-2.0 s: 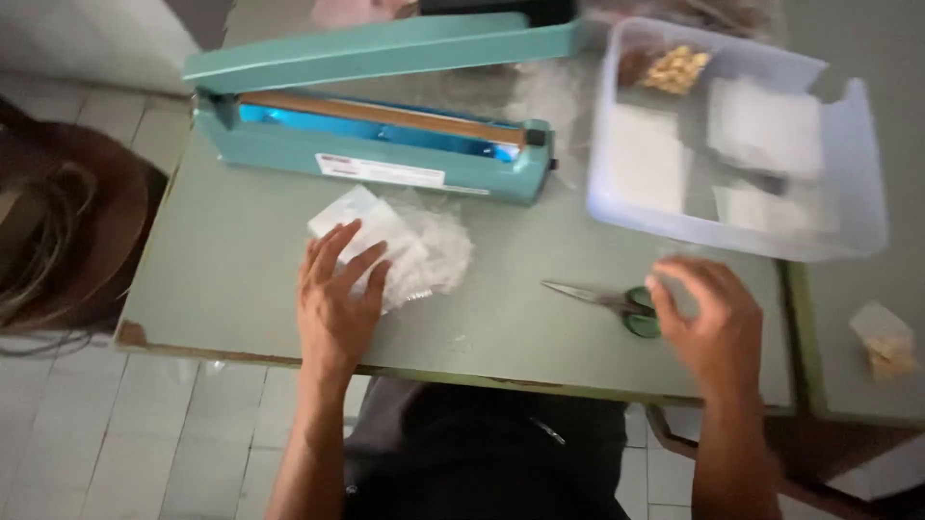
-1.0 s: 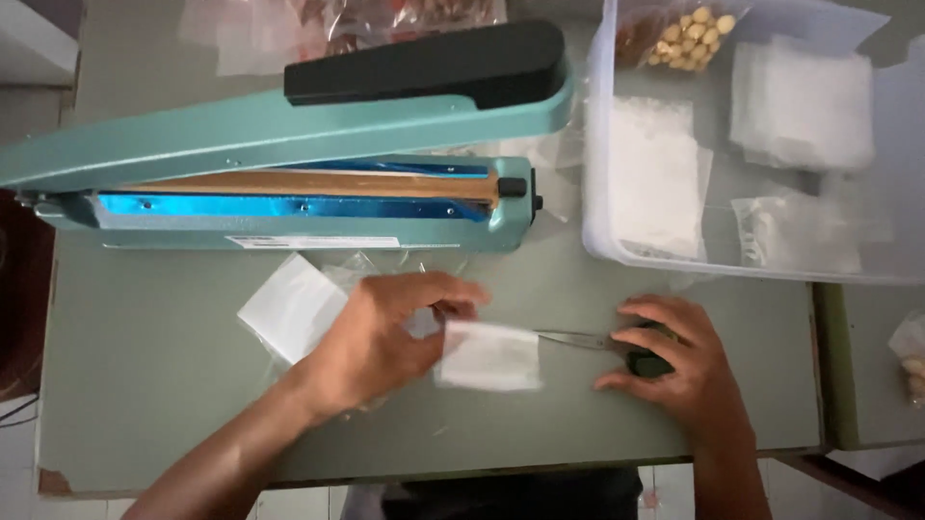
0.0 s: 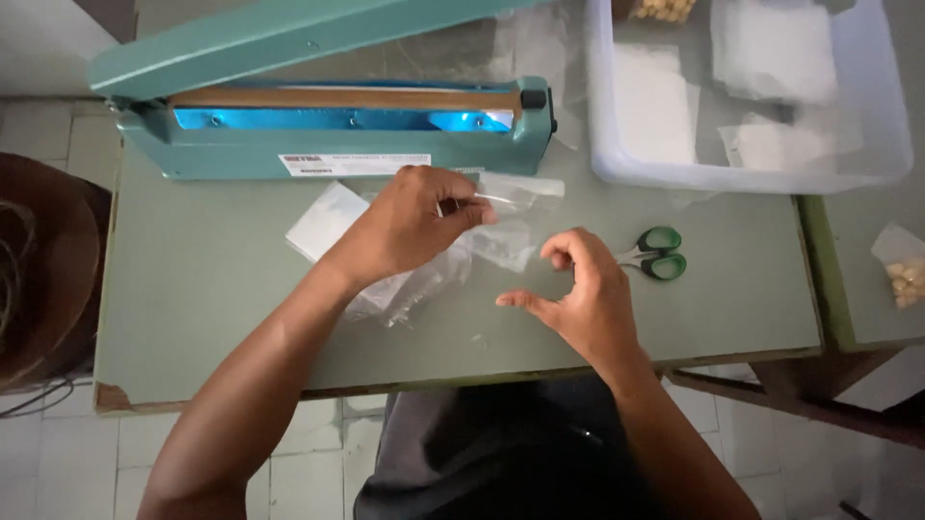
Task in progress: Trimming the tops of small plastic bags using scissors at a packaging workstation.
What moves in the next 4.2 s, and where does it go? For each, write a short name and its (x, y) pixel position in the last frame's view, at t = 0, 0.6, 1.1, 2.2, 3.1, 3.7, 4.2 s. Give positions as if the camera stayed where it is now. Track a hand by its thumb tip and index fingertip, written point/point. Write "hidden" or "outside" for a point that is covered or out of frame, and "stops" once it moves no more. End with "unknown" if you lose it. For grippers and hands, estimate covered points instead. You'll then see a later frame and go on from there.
green and black scissors: (636, 256) (636, 256) (636, 256) (627, 258) (759, 37) (725, 84) (660, 100)
small clear plastic bag: (516, 198) (485, 177) (483, 165) (567, 208) (547, 175) (569, 193) (573, 193)
small clear plastic bag: (502, 246) (501, 236) (467, 278) (481, 286) stops
left hand: (479, 211)/(470, 229) (463, 167)/(468, 161) (466, 162)/(467, 168) (583, 205)/(581, 198) (564, 185)/(549, 160) (573, 198)/(560, 167) (573, 198)/(561, 167)
right hand: (499, 299)/(548, 259) (528, 256)/(525, 258) (487, 281)/(489, 267) (631, 269)/(632, 234) (767, 66)/outside (771, 25)/(772, 25) (679, 66)/(702, 49)

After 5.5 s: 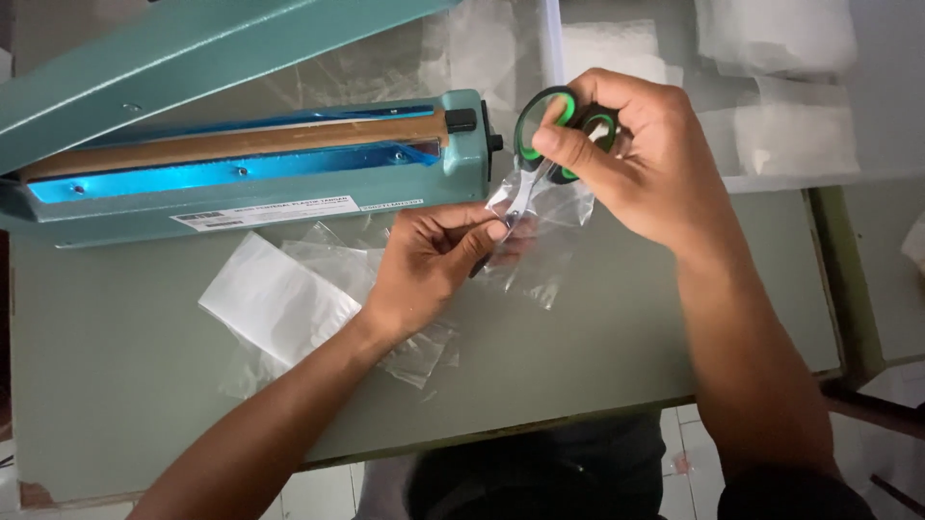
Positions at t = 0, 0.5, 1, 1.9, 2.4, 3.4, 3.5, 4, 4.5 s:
green and black scissors: (532, 176) (548, 188) (563, 211) (670, 270) outside outside (842, 280) (754, 290) (664, 301)
small clear plastic bag: (539, 243) (543, 238) (535, 246) (524, 214) (871, 120) (810, 138) stops
small clear plastic bag: (419, 355) (419, 355) (419, 355) (419, 355) (419, 355) (419, 355) (419, 355) (419, 355) (516, 275)
left hand: (500, 228)/(522, 210) (500, 228)/(518, 210) (497, 225)/(516, 206) (490, 223)/(492, 205) (512, 243)/(508, 200) (487, 234)/(500, 235) (445, 215)/(480, 237) (427, 188)/(457, 226) (374, 235)/(522, 200)
right hand: (533, 130)/(549, 144) (553, 139)/(563, 147) (557, 157)/(566, 168) (613, 218)/(550, 221) outside/(896, 89) outside/(853, 98) (785, 207)/(707, 193) (450, 361)/(479, 337) (564, 252)/(554, 259)

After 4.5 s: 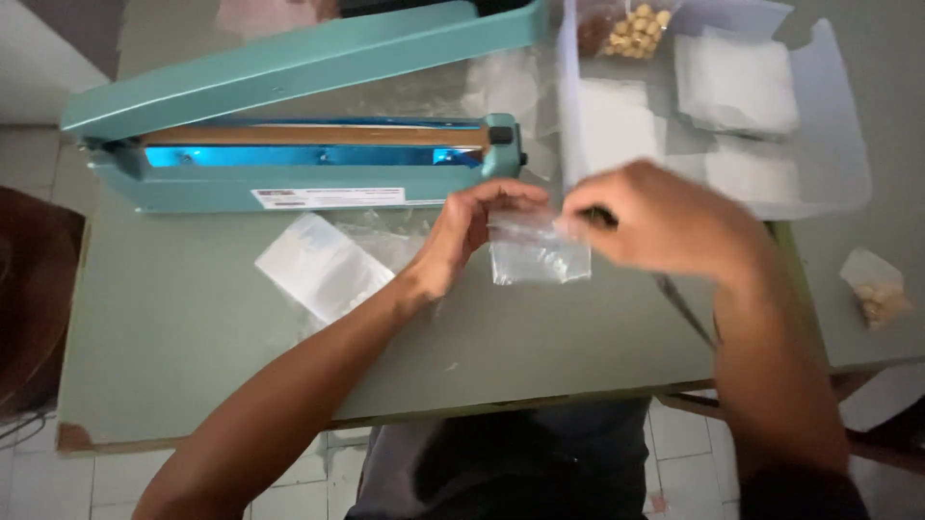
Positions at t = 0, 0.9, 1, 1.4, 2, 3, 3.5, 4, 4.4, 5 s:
green and black scissors: (653, 274) (609, 462) (618, 454) (681, 169) (632, 109) (596, 133) (538, 175) (555, 200) (560, 190) (646, 280)
small clear plastic bag: (539, 250) (530, 223) (526, 208) (519, 217) (531, 202) (528, 212) (519, 240) (531, 238) (540, 210) (539, 207)
left hand: (447, 195)/(546, 194) (517, 207)/(542, 195) (516, 205)/(532, 168) (523, 209)/(510, 235) (516, 203)/(526, 179) (521, 209)/(521, 187) (517, 200)/(546, 191) (507, 191)/(532, 179) (515, 202)/(539, 187) (526, 209)/(537, 174)
right hand: (578, 235)/(567, 244) (573, 429)/(583, 409) (606, 434)/(596, 417) (746, 80)/(774, 9) (664, 70)/(706, 6) (612, 104)/(634, 44) (532, 157)/(536, 113) (560, 166)/(553, 119) (562, 160)/(557, 123) (590, 240)/(558, 237)

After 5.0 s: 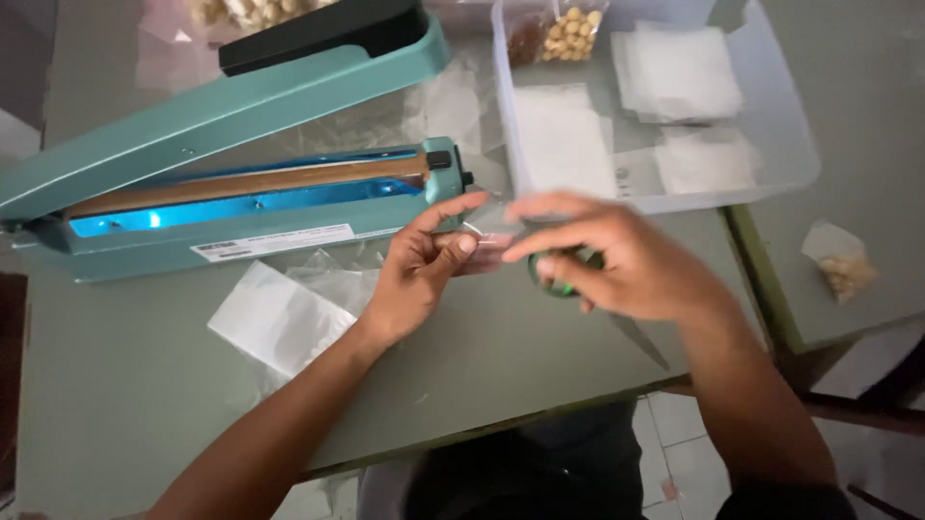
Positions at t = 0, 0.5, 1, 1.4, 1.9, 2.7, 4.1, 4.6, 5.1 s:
green and black scissors: (600, 300) (810, 200) (814, 179) (829, 170) hidden hidden (524, 275) (528, 260) (530, 262)
small clear plastic bag: (491, 231) (715, 149) (713, 160) (702, 161) (702, 161) (702, 161) (702, 161) hidden hidden
small clear plastic bag: hidden hidden hidden hidden hidden (257, 305) (464, 269) (432, 229) (440, 236)
small clear plastic bag: hidden hidden hidden hidden hidden hidden (411, 199) (351, 185) (348, 199)
left hand: (473, 239)/(484, 198) (481, 250)/(492, 210) (487, 255)/(500, 230) (513, 288)/(478, 305) (516, 329)/(504, 336) (527, 333)/(491, 335) (447, 211)/(435, 208) (388, 177)/(405, 195) (436, 197)/(428, 184)
right hand: (538, 266)/(508, 265) (765, 166)/(733, 134) (764, 162)/(749, 155) (782, 117)/(737, 127) (377, 279)/(392, 302) (304, 260)/(315, 288) (450, 218)/(461, 226) (463, 194)/(457, 205) (471, 201)/(460, 193)

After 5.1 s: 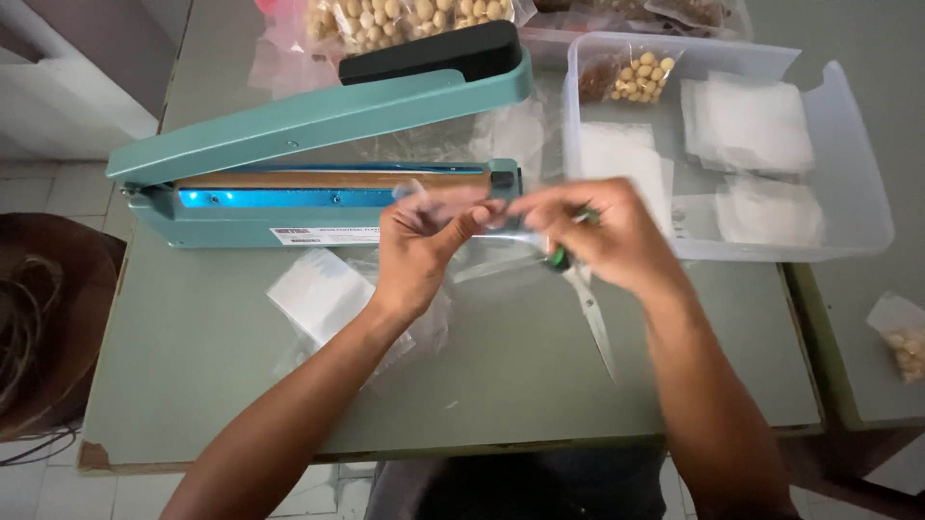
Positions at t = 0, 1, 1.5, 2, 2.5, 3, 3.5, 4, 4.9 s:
green and black scissors: (578, 285) (632, 162) (632, 174) (536, 205) (511, 230) (535, 216) (584, 181) (578, 194) (709, 168)
small clear plastic bag: (494, 248) (487, 260) (499, 248) (501, 268) (497, 281) (516, 270) (545, 238) stops
small clear plastic bag: (416, 202) (443, 221) (448, 220) (456, 221) (448, 213) (453, 212) (472, 227) stops
left hand: (497, 211)/(490, 198) (511, 237)/(495, 238) (510, 241)/(494, 221) (511, 243)/(514, 228) (499, 226)/(512, 218) (496, 223)/(498, 216) (519, 247)/(518, 237) (513, 242)/(514, 229) (512, 238)/(512, 230)
right hand: (529, 219)/(519, 211) (683, 124)/(727, 73) (676, 139)/(724, 80) (540, 195)/(554, 150) (516, 208)/(521, 163) (545, 189)/(550, 153) (609, 144)/(628, 101) (592, 159)/(600, 117) (802, 97)/(819, 65)

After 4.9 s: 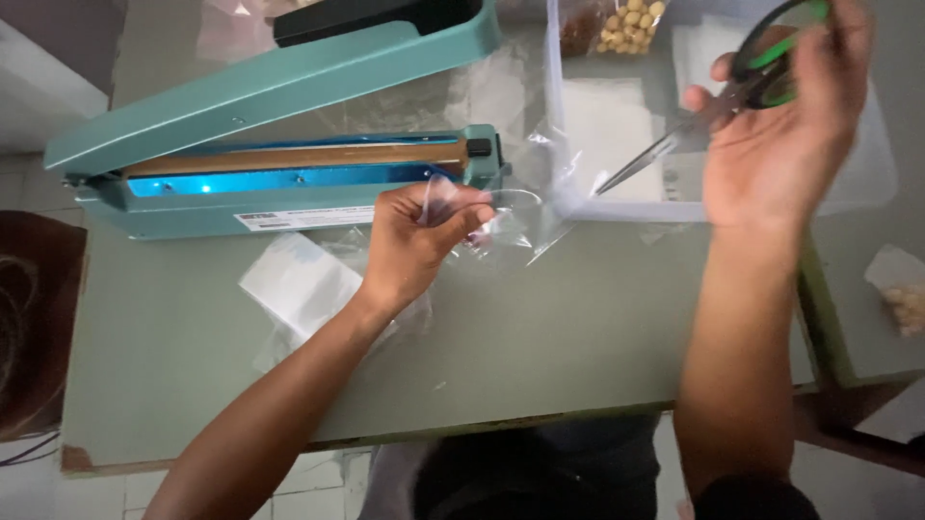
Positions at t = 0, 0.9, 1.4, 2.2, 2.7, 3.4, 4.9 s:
green and black scissors: (701, 123) (597, 321) outside hidden hidden (922, 174) (631, 129)
small clear plastic bag: (532, 209) (528, 239) (884, 111) (774, 170) (775, 176) (762, 168) (773, 165)
small clear plastic bag: (451, 205) (462, 218) (460, 225) (466, 230) (464, 228) (460, 227) (491, 232)
left hand: (490, 212)/(490, 203) (502, 222)/(496, 231) (501, 219)/(498, 228) (504, 223)/(500, 235) (503, 220)/(499, 232) (498, 217)/(494, 232) (481, 201)/(504, 187)
right hand: (805, 35)/outside (544, 328)/(548, 231) (877, 145)/(890, 106) (803, 161)/(768, 140) (815, 137)/(774, 140) (783, 137)/(834, 104) (661, 62)/outside

